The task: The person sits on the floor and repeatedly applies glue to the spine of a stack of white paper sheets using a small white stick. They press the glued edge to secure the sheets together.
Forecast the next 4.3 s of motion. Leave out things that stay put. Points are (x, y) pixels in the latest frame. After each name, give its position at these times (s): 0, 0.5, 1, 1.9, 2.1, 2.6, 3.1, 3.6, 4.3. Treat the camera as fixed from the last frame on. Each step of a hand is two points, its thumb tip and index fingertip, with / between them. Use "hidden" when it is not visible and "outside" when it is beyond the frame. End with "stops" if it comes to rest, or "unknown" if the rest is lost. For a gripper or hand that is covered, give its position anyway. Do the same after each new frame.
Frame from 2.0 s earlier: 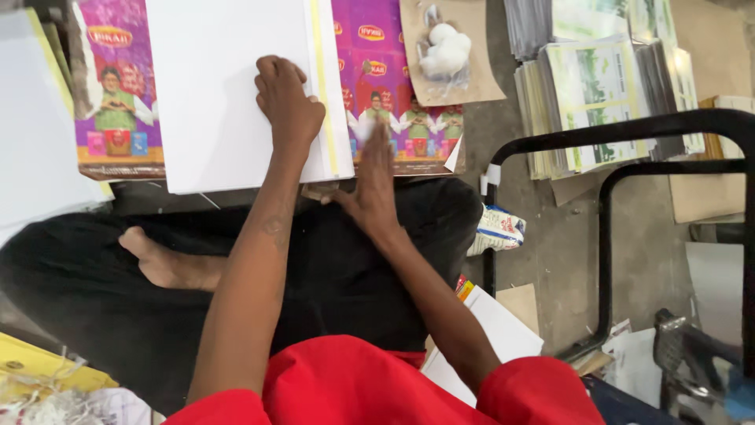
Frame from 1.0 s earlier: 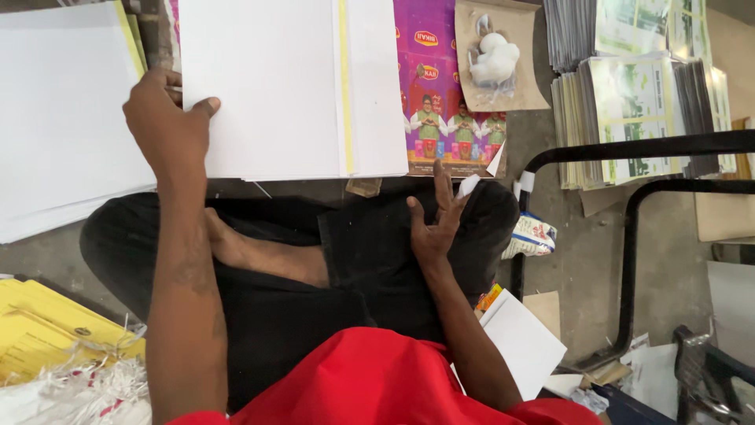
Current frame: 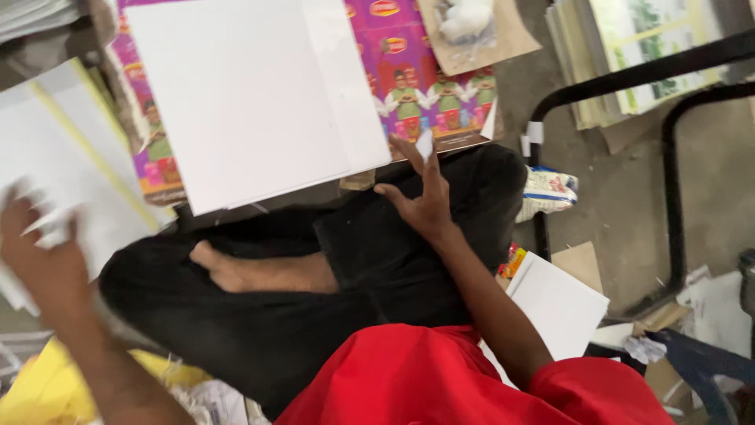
stack of white paper sheets: (257, 100) (293, 94) (304, 87) (302, 99) (298, 99) (298, 98) (299, 93) (288, 79) (280, 79)
left hand: (82, 212)/(25, 190) (253, 205)/(221, 156) (259, 206)/(233, 162) (262, 209)/(225, 164) (262, 209)/(226, 161) (265, 208)/(231, 161) (206, 166)/(182, 116) (155, 23)/outside (161, 26)/outside
right hand: (378, 187)/(434, 132) (359, 183)/(390, 125) (360, 181)/(382, 130) (357, 183)/(390, 126) (356, 184)/(391, 126) (357, 181)/(387, 127) (360, 178)/(394, 125) (366, 186)/(408, 110) (379, 172)/(398, 103)

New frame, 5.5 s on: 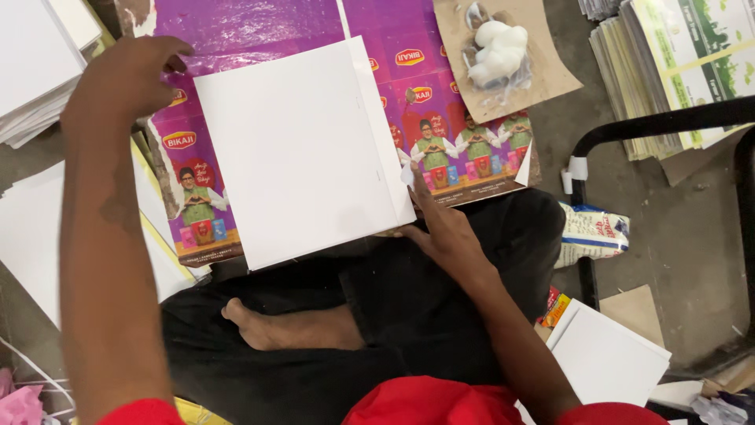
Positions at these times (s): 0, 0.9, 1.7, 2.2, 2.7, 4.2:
stack of white paper sheets: (304, 151) (316, 165) (314, 169) (315, 169) (316, 169) (310, 167)
left hand: (172, 92)/(187, 47) (287, 272)/(245, 230) (287, 272)/(243, 235) (286, 271)/(244, 236) (288, 271)/(246, 233) (278, 275)/(247, 246)
right hand: (401, 232)/(422, 164) (393, 238)/(418, 175) (392, 236)/(425, 169) (391, 236)/(426, 169) (392, 236)/(425, 171) (395, 232)/(417, 180)

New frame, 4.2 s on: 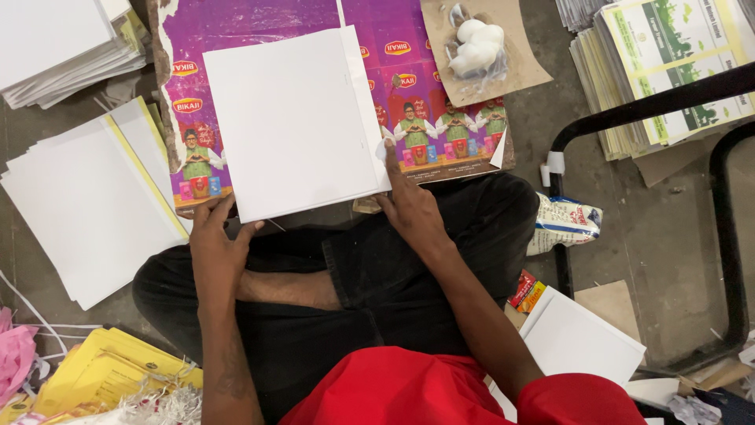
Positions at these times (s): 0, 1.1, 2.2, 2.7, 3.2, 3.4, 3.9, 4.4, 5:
left hand: (260, 223)/(233, 191) (227, 147)/(223, 139) (332, 104)/(336, 87) (333, 111)/(337, 87) (332, 114)/(334, 83) (331, 117)/(333, 82) (329, 117)/(333, 83) (334, 106)/(332, 87) (373, 119)/(327, 89)
right hand: (375, 198)/(395, 143) (374, 168)/(403, 121) (373, 168)/(390, 123) (394, 138)/(418, 94) (361, 25)/(354, 9) (360, 41)/(350, 24) (393, 113)/(362, 109) (411, 211)/(385, 191) (424, 171)/(417, 134)

